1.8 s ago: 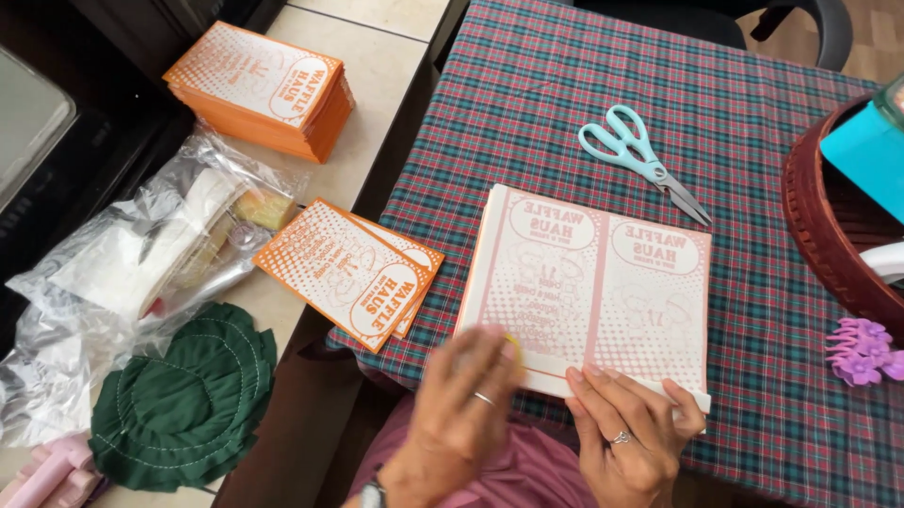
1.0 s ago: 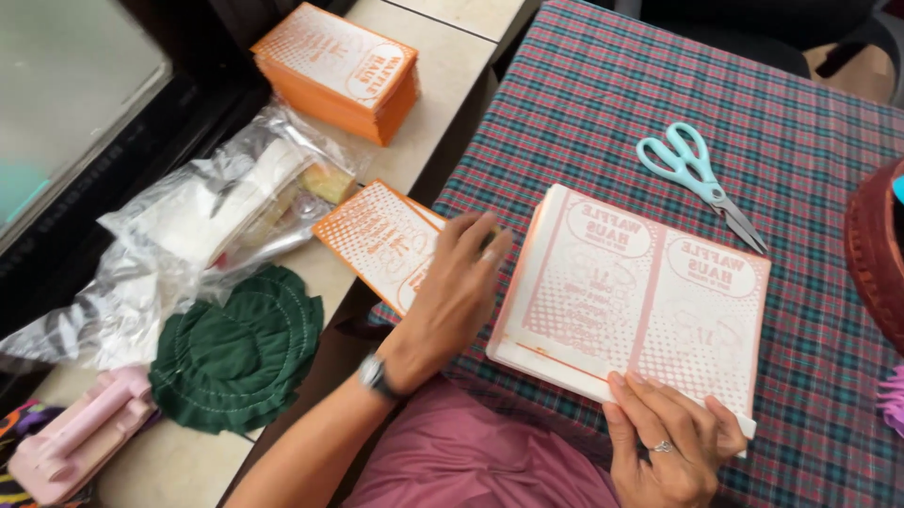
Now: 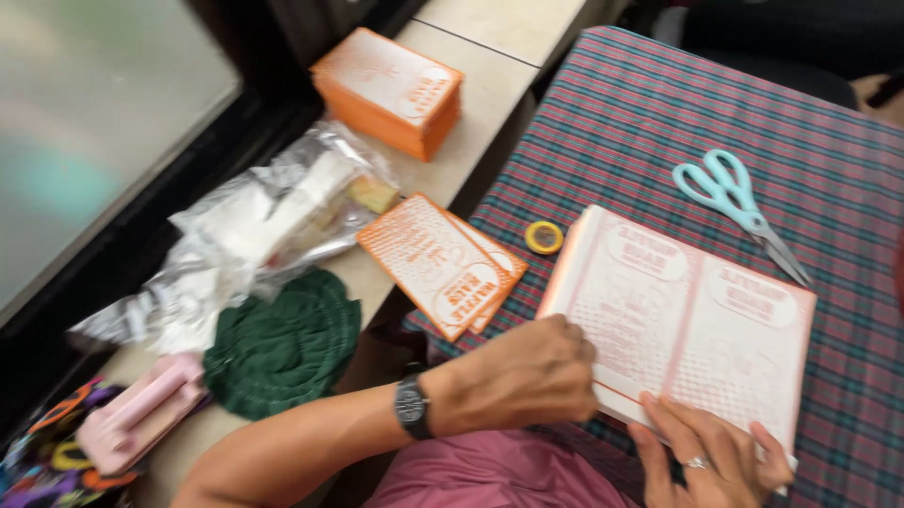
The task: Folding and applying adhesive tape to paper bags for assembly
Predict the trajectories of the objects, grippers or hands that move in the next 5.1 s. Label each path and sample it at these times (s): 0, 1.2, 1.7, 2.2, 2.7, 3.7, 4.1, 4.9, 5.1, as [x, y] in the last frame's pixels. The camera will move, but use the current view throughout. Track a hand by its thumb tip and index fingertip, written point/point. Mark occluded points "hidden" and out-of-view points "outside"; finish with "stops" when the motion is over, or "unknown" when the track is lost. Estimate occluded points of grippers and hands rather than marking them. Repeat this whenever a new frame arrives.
orange and white Waffle Haus paper bag sheet: [678, 325] [637, 330] [652, 303] [676, 307] stops
left hand: [575, 388]/[549, 401] [570, 357]/[577, 348] [654, 393]/[627, 417] [674, 410]/[654, 432] [729, 438]/[703, 423] [713, 419]/[683, 408] [712, 416]/[685, 412] [717, 418]/[689, 413] [717, 414]/[703, 406]
right hand: [640, 413]/[648, 398] [651, 403]/[649, 398] [734, 430]/[737, 418] [752, 450]/[754, 440] [742, 447]/[744, 444] [750, 439]/[755, 445] stops

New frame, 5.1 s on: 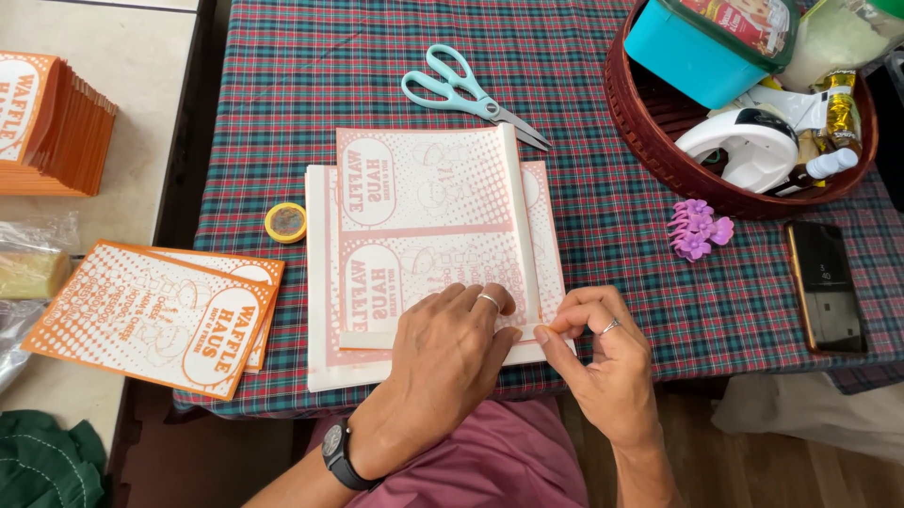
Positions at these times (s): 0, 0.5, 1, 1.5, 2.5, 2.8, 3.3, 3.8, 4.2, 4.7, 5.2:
left hand: [512, 322]/[499, 321] [514, 326]/[505, 308] [512, 326]/[503, 307] [514, 326]/[501, 305] [513, 326]/[497, 301] [514, 328]/[499, 298] [513, 327]/[498, 298] [490, 336]/[466, 324] [479, 327]/[453, 333] [465, 345]/[432, 335] [375, 346]/[357, 344]
right hand: [540, 329]/[553, 333] [566, 342]/[557, 341] [593, 357]/[575, 351] [570, 360]/[548, 358] [557, 366]/[540, 361] [583, 356]/[563, 347] [568, 356]/[545, 354] [524, 381]/[517, 348] [513, 375]/[502, 345] [506, 374]/[494, 341] [494, 372]/[479, 344]

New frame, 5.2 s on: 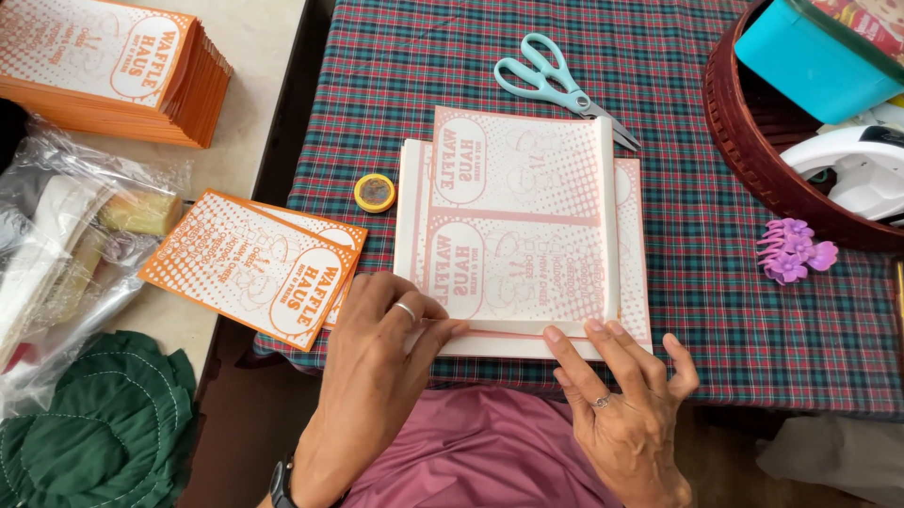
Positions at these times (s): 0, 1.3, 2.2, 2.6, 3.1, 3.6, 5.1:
small round yellow tape roll: [374, 192] [374, 192] [374, 192] [383, 193] hidden hidden [385, 323]
left hand: [457, 319]/[438, 315] [428, 326]/[461, 316] [471, 353]/[446, 320] [384, 206]/[388, 178] [501, 366]/[519, 316] [490, 357]/[494, 312] [396, 337]/[390, 303]
right hand: [561, 364]/[552, 335] [567, 350]/[551, 334] [554, 357]/[551, 342] [553, 356]/[546, 342] [558, 354]/[550, 344] [560, 356]/[550, 342] [617, 355]/[607, 337]

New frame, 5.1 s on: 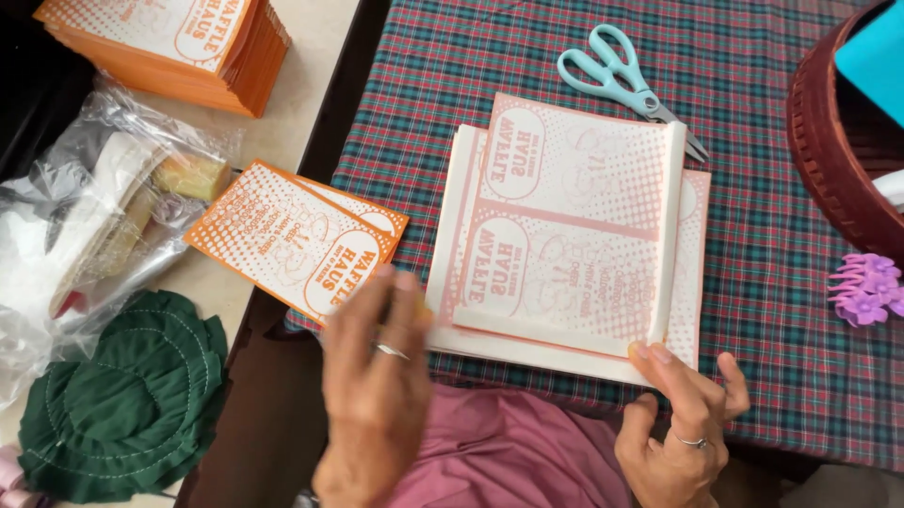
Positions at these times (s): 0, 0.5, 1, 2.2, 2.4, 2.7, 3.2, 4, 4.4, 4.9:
small round yellow tape roll: [422, 315] [607, 355] [726, 367] [775, 365] [761, 364] [762, 371] [770, 374] stops
orange and white Waffle Haus paper bag sheet: [572, 223] [571, 224] [571, 223] [562, 237] [565, 246] [551, 282] [539, 437] [516, 462] [550, 454] [535, 461]
left hand: [431, 330]/[430, 294] [595, 396]/[573, 338] [580, 376]/[565, 338] [563, 377]/[565, 348] [608, 400]/[633, 354] [630, 426]/[636, 424] outside [590, 437]/[603, 423] [576, 426]/[581, 428] [545, 407]/[544, 407]
right hand: [661, 377]/[655, 358] [609, 401]/[613, 358] [693, 367]/[722, 369] [754, 342]/[773, 344] [746, 347]/[763, 343] [742, 356]/[774, 347] [672, 402]/[653, 396] [594, 449]/[586, 423] [625, 496]/[619, 470] outside/[611, 507]

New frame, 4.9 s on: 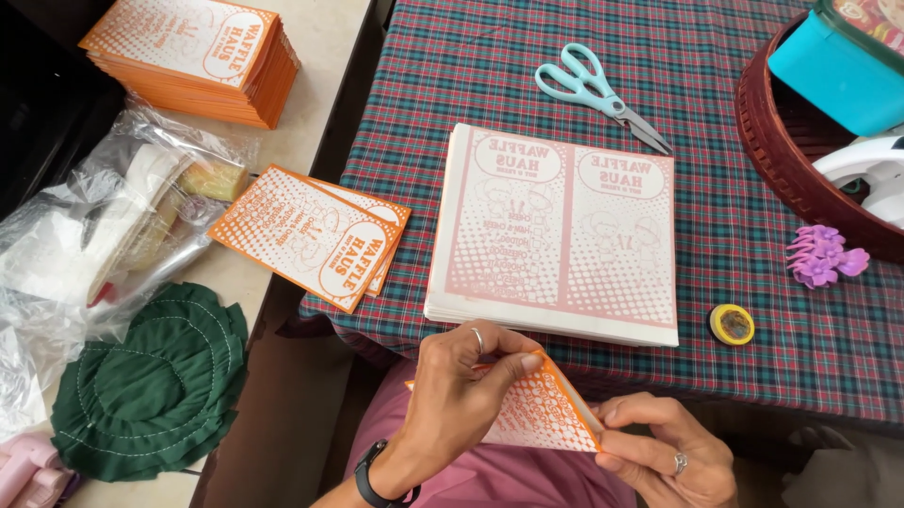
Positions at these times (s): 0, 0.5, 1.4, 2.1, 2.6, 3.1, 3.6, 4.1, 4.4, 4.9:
small round yellow tape roll: [732, 325] [732, 325] [732, 325] [732, 325] [732, 325] [732, 325] [732, 325] [732, 321] [627, 283] [622, 281]
orange and white Waffle Haus paper bag sheet: [530, 409] [532, 408] [597, 421] [560, 225] stops
left hand: [536, 357]/[535, 358] [540, 367]/[539, 364] [597, 412]/[624, 393] [518, 318]/[525, 306] [527, 313]/[523, 306] [516, 297]/[514, 306] [523, 290]/[526, 295] [532, 288]/[522, 291] [534, 283]/[531, 289] [524, 287]/[536, 290]
right hand: [602, 459]/[601, 447] [604, 450]/[614, 438] [661, 438]/[680, 397] [611, 313]/[594, 307] [615, 313]/[590, 310] [609, 316]/[590, 310] [609, 317]/[595, 304] [717, 331]/[727, 321] [627, 301]/[633, 280] [629, 299]/[635, 280]

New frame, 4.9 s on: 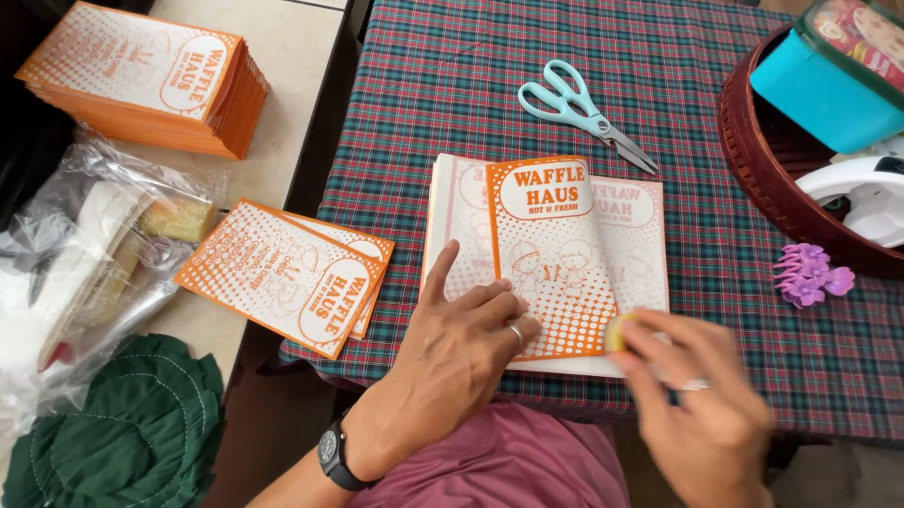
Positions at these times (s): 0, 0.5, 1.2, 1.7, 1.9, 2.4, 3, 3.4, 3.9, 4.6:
small round yellow tape roll: [620, 334] [595, 257] [581, 173] [606, 331] [705, 321] [752, 335] [746, 326] stops
orange and white Waffle Haus paper bag sheet: [551, 260] [554, 262] [553, 269] [552, 266] [560, 266] [489, 321] [307, 253] stops
left hand: [517, 336]/[530, 337] [543, 357]/[573, 341] [527, 350]/[553, 333] [522, 343]/[528, 307] [523, 343]/[532, 339] [367, 357]/[352, 340] [265, 261]/[233, 220] [470, 377]/[442, 321] [473, 377]/[435, 319] [465, 380]/[428, 318]
right hand: [626, 345]/[632, 326] [589, 271]/[596, 247] [572, 196]/[576, 174] [601, 360]/[599, 333] [695, 330]/[701, 315] [731, 320]/[747, 314] [725, 328]/[758, 306] [650, 382]/[677, 319] [658, 348]/[689, 279] [610, 275]/[627, 190]

